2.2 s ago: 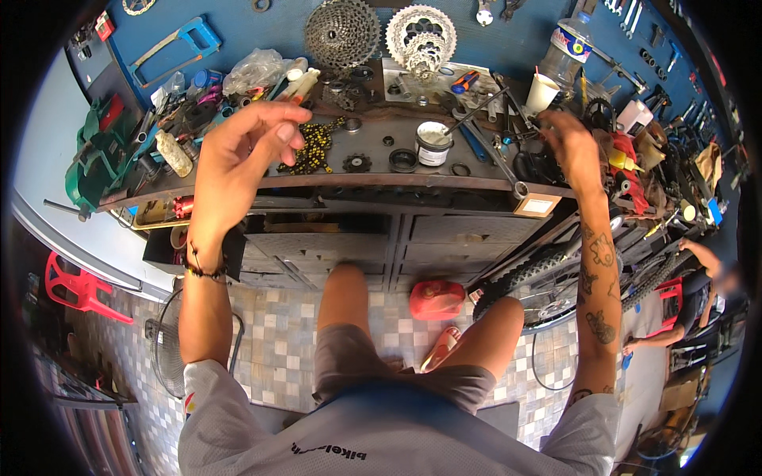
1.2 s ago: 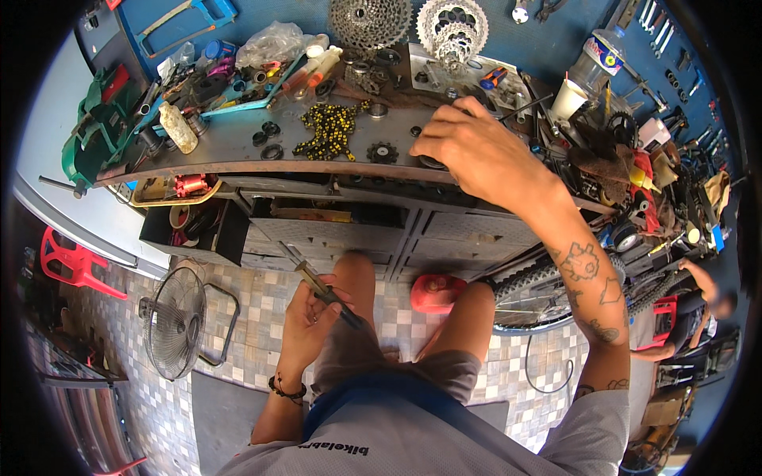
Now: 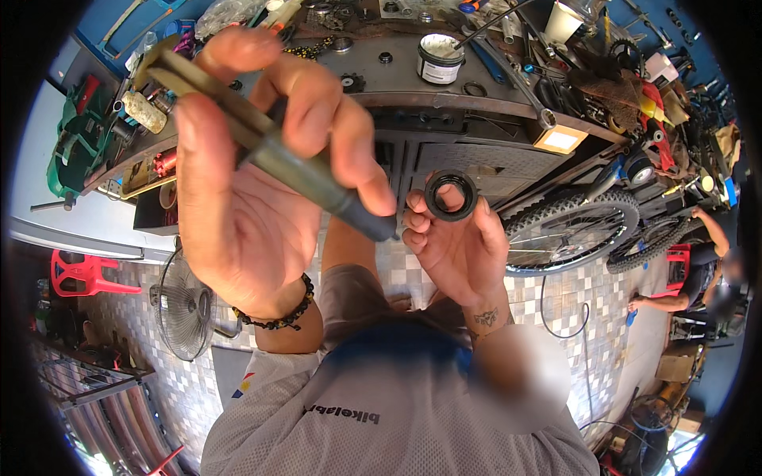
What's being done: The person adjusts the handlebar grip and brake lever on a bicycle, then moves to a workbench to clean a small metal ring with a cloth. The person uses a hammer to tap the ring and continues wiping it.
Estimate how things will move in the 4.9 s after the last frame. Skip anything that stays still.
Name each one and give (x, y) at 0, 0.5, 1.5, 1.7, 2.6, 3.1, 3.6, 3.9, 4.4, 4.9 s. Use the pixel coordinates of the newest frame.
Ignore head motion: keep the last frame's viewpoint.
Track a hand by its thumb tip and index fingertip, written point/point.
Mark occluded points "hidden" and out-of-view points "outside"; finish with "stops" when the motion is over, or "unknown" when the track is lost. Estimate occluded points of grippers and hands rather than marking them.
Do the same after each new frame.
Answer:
olive grease syringe with black tip: (269, 149) (230, 187) (331, 208) (351, 217) (369, 199) (364, 191) (366, 187) (363, 189) (353, 189) (345, 190)
black bearing cup: (450, 195) (424, 225) (447, 223) (444, 230) (442, 226) (443, 218) stops
left hand: (147, 120)/(247, 46) (92, 187)/(186, 211) (165, 198)/(285, 244) (183, 213)/(311, 260) (226, 187)/(341, 229) (229, 183)/(342, 217) (238, 171)/(340, 208) (232, 174)/(335, 210) (224, 173)/(322, 209) (215, 179)/(310, 209)
right hand: (489, 197)/(435, 180) (457, 218)/(417, 199) (483, 204)/(423, 213) (481, 208)/(428, 231) (478, 202)/(430, 232) (482, 197)/(436, 226) (480, 197)/(434, 225) (480, 197)/(435, 226) (483, 197)/(440, 222) (480, 201)/(433, 223)

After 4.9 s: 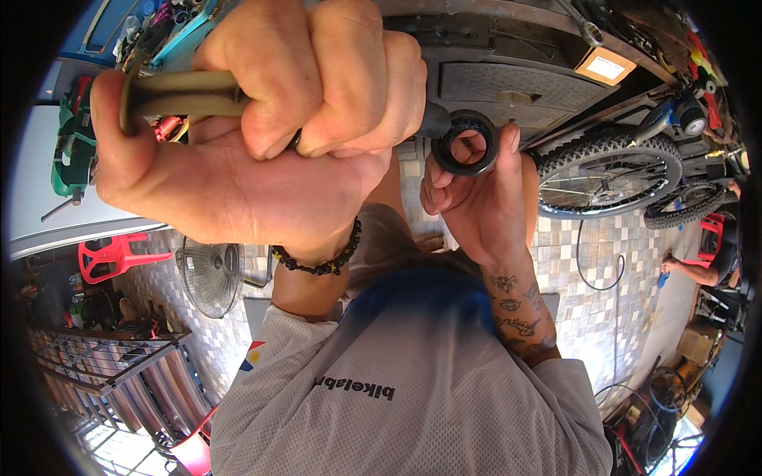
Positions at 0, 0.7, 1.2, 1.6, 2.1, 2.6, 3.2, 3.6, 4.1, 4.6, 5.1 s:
olive grease syringe with black tip: (289, 106) (285, 113) (284, 121) (284, 122) (285, 126) (279, 128) (276, 134) (276, 136) (274, 138) (272, 150) (270, 160)
left hand: (90, 147)/(250, 145) (91, 157)/(240, 152) (92, 157)/(236, 159) (93, 166)/(233, 162) (95, 170)/(234, 165) (88, 172)/(231, 171) (89, 146)/(238, 186) (90, 146)/(241, 195) (85, 156)/(236, 200) (80, 173)/(237, 210) (81, 183)/(233, 221)
right hand: (516, 126)/(457, 152) (513, 131)/(450, 132) (512, 132)/(449, 123) (513, 134)/(449, 108) (510, 136)/(450, 102) (509, 142)/(454, 96) (493, 158)/(455, 99) (486, 168)/(464, 101) (485, 167)/(469, 98) (473, 185)/(470, 104) (459, 190)/(479, 114)

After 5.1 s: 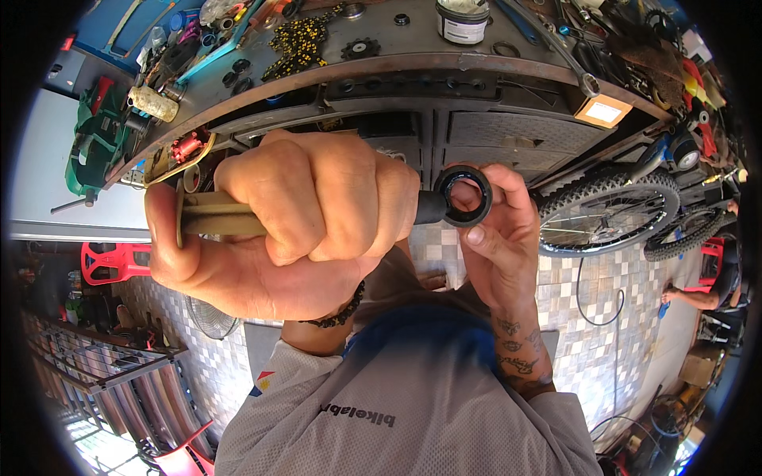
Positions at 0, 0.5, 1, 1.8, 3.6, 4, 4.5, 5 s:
olive grease syringe with black tip: (317, 212) (318, 214) (324, 213) (344, 178) (302, 192) (200, 110) (235, 67) (236, 83)
black bearing cup: (462, 196) (463, 196) (462, 196) (487, 211) (472, 211) (488, 195) (458, 183) (371, 113)
left hand: (142, 206)/(276, 257) (143, 207)/(280, 261) (153, 196)/(291, 260) (171, 157)/(315, 220) (149, 209)/(264, 234) (76, 160)/(158, 79) (243, 86)/(265, 41) (294, 151)/(256, 114)
right hand: (463, 237)/(484, 168) (458, 235)/(487, 169) (462, 233)/(483, 167) (530, 190)/(474, 217) (522, 205)/(461, 208) (525, 202)/(483, 189) (451, 215)/(467, 125) (384, 146)/(391, 57)

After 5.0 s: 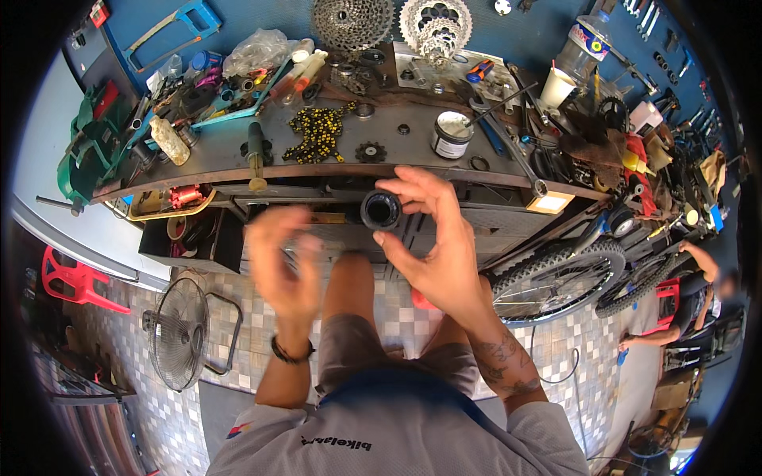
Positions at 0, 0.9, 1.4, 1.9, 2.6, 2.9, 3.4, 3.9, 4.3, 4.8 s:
black bearing cup: (381, 211) (341, 270) (354, 282) (373, 269) (413, 144) (425, 143) stops
white grease jar with applicator stick: (451, 136) (452, 135) (426, 110) stops
thin metal ring: hidden hidden (463, 131) (462, 131) (499, 107) (573, 83) (691, 63) (610, 175) (463, 292) (447, 299)
brown cloth: (595, 150) (595, 150) (595, 150) (595, 150) (595, 150) (589, 143) (639, 86) (409, 243) (402, 300) (404, 301)
left hand: (315, 230)/(288, 192) (350, 287)/(341, 256) (362, 296)/(354, 271) (385, 289)/(371, 256) (421, 151)/(393, 130) (413, 149)/(405, 127) (547, 182)/(557, 154) (406, 254)/(454, 243) (382, 285)/(404, 266) (402, 296)/(414, 271)
right hand: (385, 237)/(403, 170) (457, 147)/(495, 117) (474, 119)/(478, 106) (465, 137)/(470, 123) (495, 109)/(500, 102) (605, 163)/(608, 159) unknown

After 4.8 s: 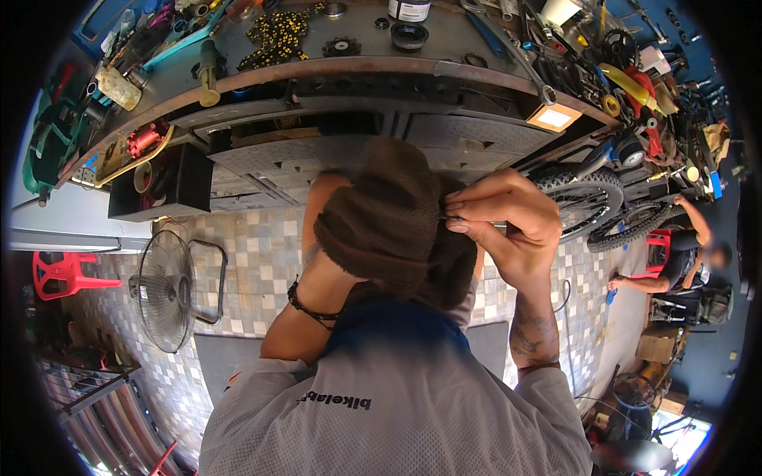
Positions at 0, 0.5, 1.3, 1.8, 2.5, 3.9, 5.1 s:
thin metal ring: (443, 215) (443, 195) (450, 191) (453, 189) (439, 192) (417, 156) (448, 185)
brown cloth: (391, 221) (395, 220) (393, 218) (399, 230) (387, 217) (365, 194) (371, 203)
left hand: (387, 215)/(400, 186) (387, 215)/(400, 180) (403, 210)/(416, 179) (433, 234)/(436, 195) (424, 232)/(432, 193) (386, 207)/(379, 168) (398, 236)/(409, 195)
right hand: (453, 224)/(457, 213) (438, 206)/(447, 192) (443, 210)/(449, 194) (445, 202)/(456, 193) (444, 199)/(448, 190) (463, 209)/(440, 192) (452, 185)/(452, 175)

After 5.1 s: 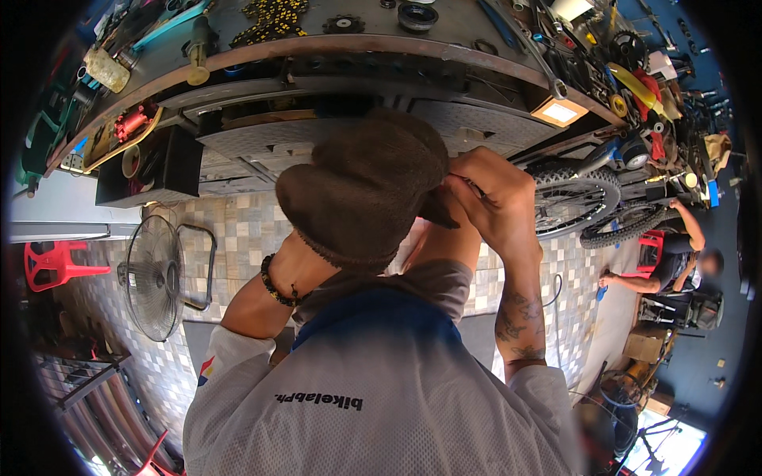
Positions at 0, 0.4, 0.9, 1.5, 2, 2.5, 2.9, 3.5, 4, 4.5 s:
thin metal ring: (450, 175) (453, 156) (457, 163) hidden hidden (450, 168) (453, 168) (460, 168) (455, 169) (447, 160)
brown cloth: (367, 190) (388, 184) (394, 183) (391, 188) (387, 190) (391, 190) (382, 186) (393, 194) (372, 190) (388, 188)
left hand: (394, 226)/(408, 183) (419, 208)/(426, 164) (428, 204)/(436, 161) (422, 214)/(425, 178) (410, 212)/(416, 168) (411, 202)/(420, 161) (397, 203)/(410, 166) (422, 207)/(442, 172) (401, 215)/(413, 191) (414, 209)/(423, 170)
right hand: (454, 175)/(455, 165) (454, 163)/(456, 154) (457, 165)/(458, 156) (470, 175)/(467, 162) (463, 171)/(459, 168) (458, 176)/(458, 173) (479, 171)/(484, 146) (464, 174)/(470, 174) (464, 178)/(469, 169) (474, 170)/(480, 164)

